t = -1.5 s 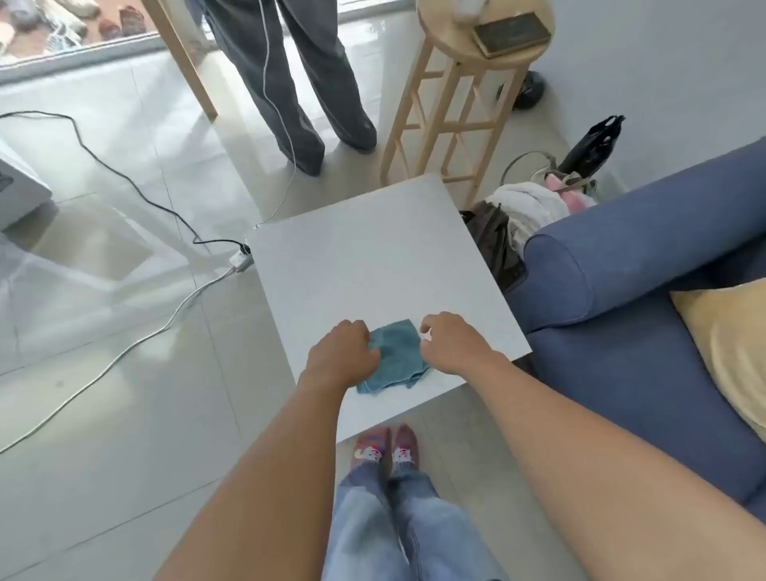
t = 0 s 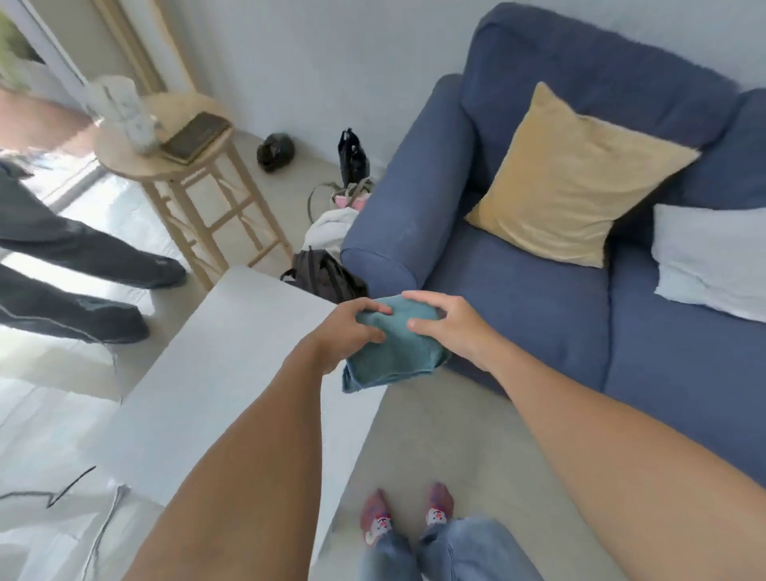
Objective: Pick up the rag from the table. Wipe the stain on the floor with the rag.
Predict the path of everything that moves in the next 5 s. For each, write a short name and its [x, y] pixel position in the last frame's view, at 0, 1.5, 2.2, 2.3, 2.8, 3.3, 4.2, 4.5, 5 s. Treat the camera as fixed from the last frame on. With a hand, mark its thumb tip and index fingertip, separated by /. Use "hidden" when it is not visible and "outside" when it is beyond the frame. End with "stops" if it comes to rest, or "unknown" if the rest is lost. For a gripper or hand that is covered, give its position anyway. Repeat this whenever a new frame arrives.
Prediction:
teal cleaning rag: [395, 344] [492, 469] [502, 467] [501, 467] [513, 454] [508, 465] [529, 434] [527, 431] [510, 433]
left hand: [383, 341]/[392, 317] [488, 472]/[491, 450] [477, 484]/[469, 459] [477, 489]/[462, 461] [477, 490]/[459, 461] stops
right hand: [407, 325]/[399, 294] [502, 472]/[501, 450] [514, 472]/[522, 458] [501, 469]/[511, 453] [496, 453]/[515, 439] [490, 464]/[503, 449] [519, 430]/[530, 420] [518, 426]/[528, 416] [503, 435]/[506, 421]

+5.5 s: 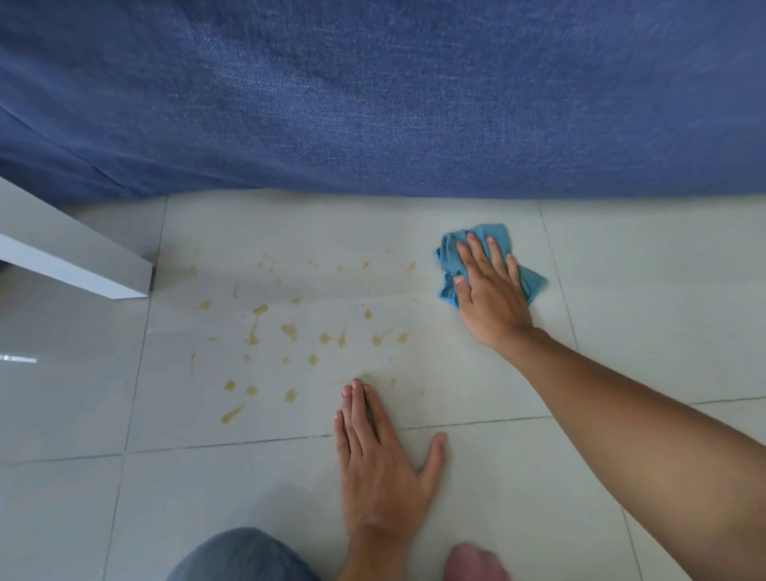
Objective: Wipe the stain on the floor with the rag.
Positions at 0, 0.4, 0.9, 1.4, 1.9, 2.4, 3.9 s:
teal cleaning rag: [482, 265] [477, 294] [501, 337] [469, 352] [492, 377] [483, 328] [463, 329]
left hand: [437, 437]/[363, 390] [438, 438]/[365, 390] [436, 436]/[361, 390] [436, 437]/[361, 392] [436, 437]/[360, 391] [437, 436]/[361, 390] [230, 424]/[132, 390]
right hand: [462, 276]/[463, 242] [456, 310]/[453, 273] [483, 357]/[474, 316] [448, 375]/[435, 333] [483, 403]/[455, 363] [460, 344]/[453, 304] [432, 336]/[440, 295]

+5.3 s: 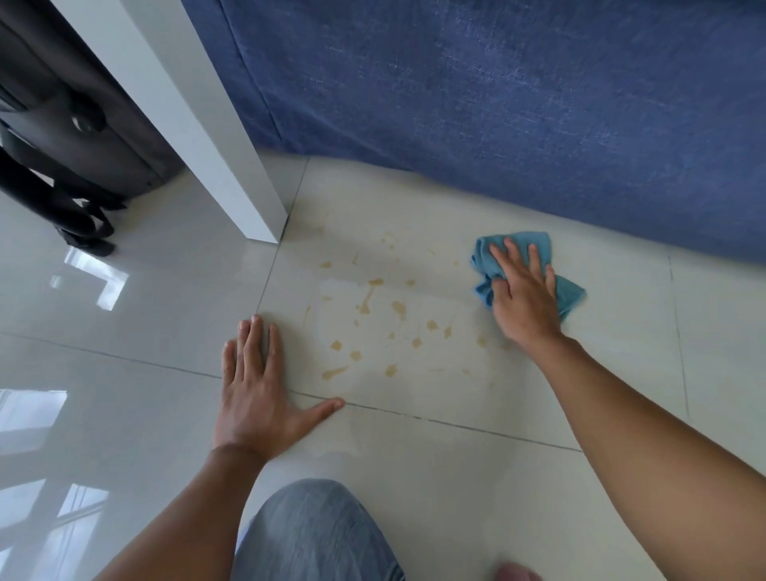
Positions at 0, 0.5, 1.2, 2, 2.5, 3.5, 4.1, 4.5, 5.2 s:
teal cleaning rag: [521, 274] [491, 320] [507, 358] [549, 395] [545, 381] [470, 342] [468, 306] [443, 304] [455, 330]
right hand: [502, 278]/[494, 245] [481, 341]/[461, 302] [501, 383]/[475, 340] [535, 425]/[514, 375] [521, 397]/[514, 348] [458, 368]/[434, 334] [458, 324]/[435, 293] [427, 320]/[406, 290] [446, 353]/[416, 322]

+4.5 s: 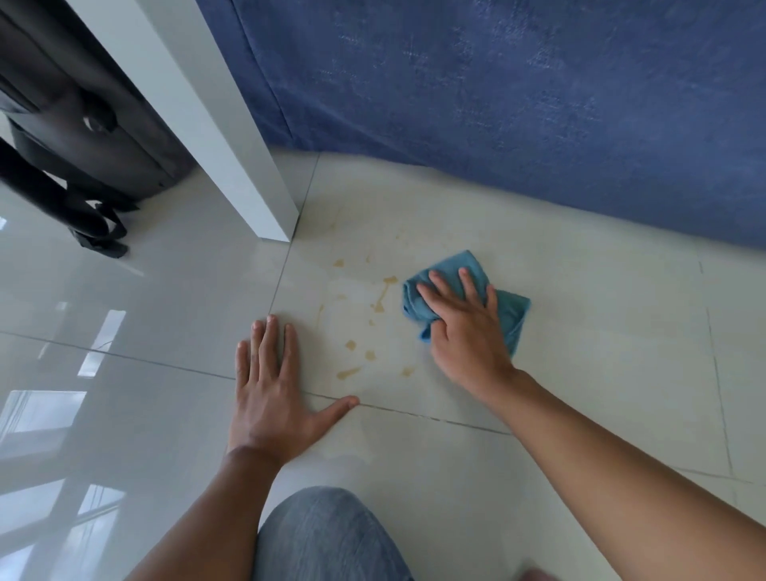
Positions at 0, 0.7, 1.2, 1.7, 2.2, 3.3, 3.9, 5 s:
teal cleaning rag: [460, 301] [473, 328] [442, 343] [439, 347] [465, 294] [456, 241] [415, 250] [430, 221]
right hand: [444, 318]/[421, 287] [465, 352]/[432, 320] [430, 375]/[395, 348] [427, 381]/[393, 347] [458, 319]/[426, 295] [442, 254]/[423, 224] [413, 267]/[377, 254] [421, 234]/[398, 205]

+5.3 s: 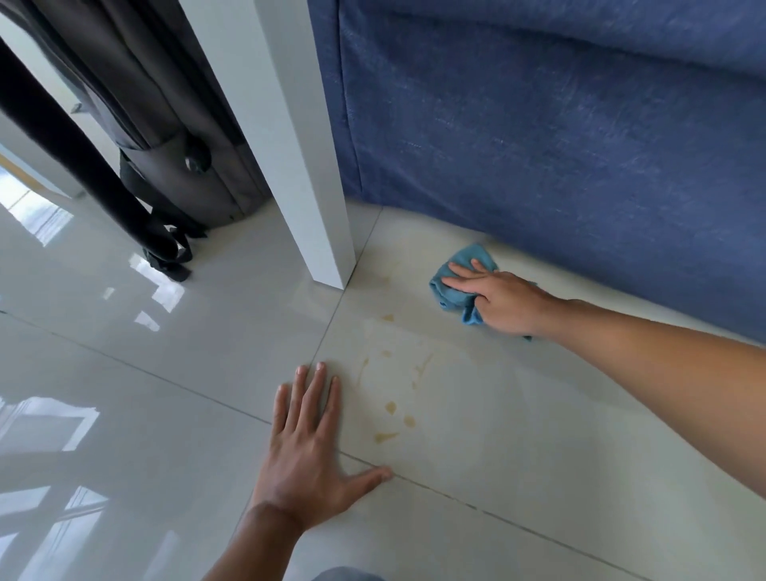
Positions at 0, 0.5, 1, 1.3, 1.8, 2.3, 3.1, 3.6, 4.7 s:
teal cleaning rag: [470, 285] [430, 268] [401, 282] [462, 317] [437, 301] [479, 349] [409, 343] [409, 341] [425, 372]
right hand: [486, 293]/[444, 272] [423, 282]/[396, 251] [395, 291]/[360, 273] [461, 331]/[421, 308] [428, 308]/[398, 284] [474, 359]/[444, 326] [406, 350]/[365, 352] [402, 352]/[363, 345] [395, 397]/[378, 358]

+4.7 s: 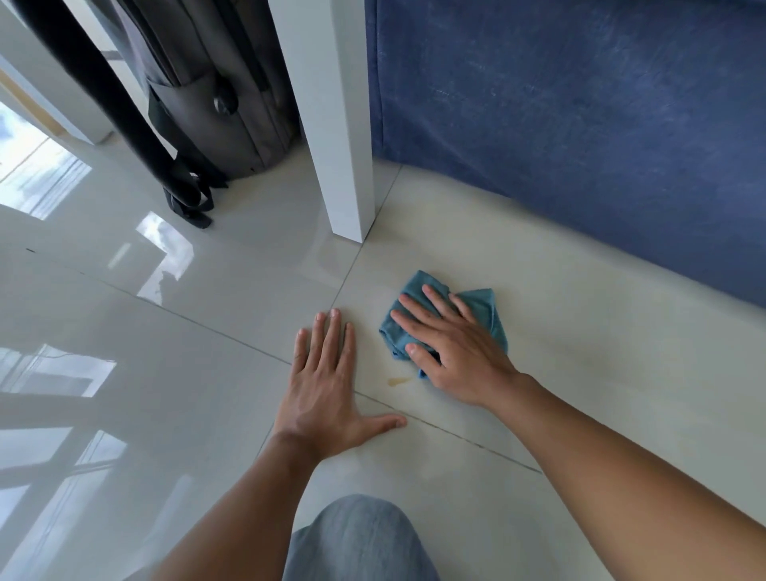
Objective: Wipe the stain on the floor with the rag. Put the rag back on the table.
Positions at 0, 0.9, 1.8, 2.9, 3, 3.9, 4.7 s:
teal cleaning rag: [440, 322] [478, 338] [452, 306] [438, 294] [461, 315] [504, 306] [491, 335]
left hand: [408, 415]/[347, 324] [408, 413]/[348, 323] [408, 415]/[349, 326] [405, 417]/[346, 331] [404, 416]/[346, 331] [405, 417]/[347, 329] [460, 299]/[442, 280]
right hand: [411, 343]/[395, 308] [458, 356]/[430, 330] [428, 324]/[407, 296] [401, 307]/[397, 274] [423, 327]/[420, 292] [463, 294]/[474, 266] [500, 299]/[473, 274]

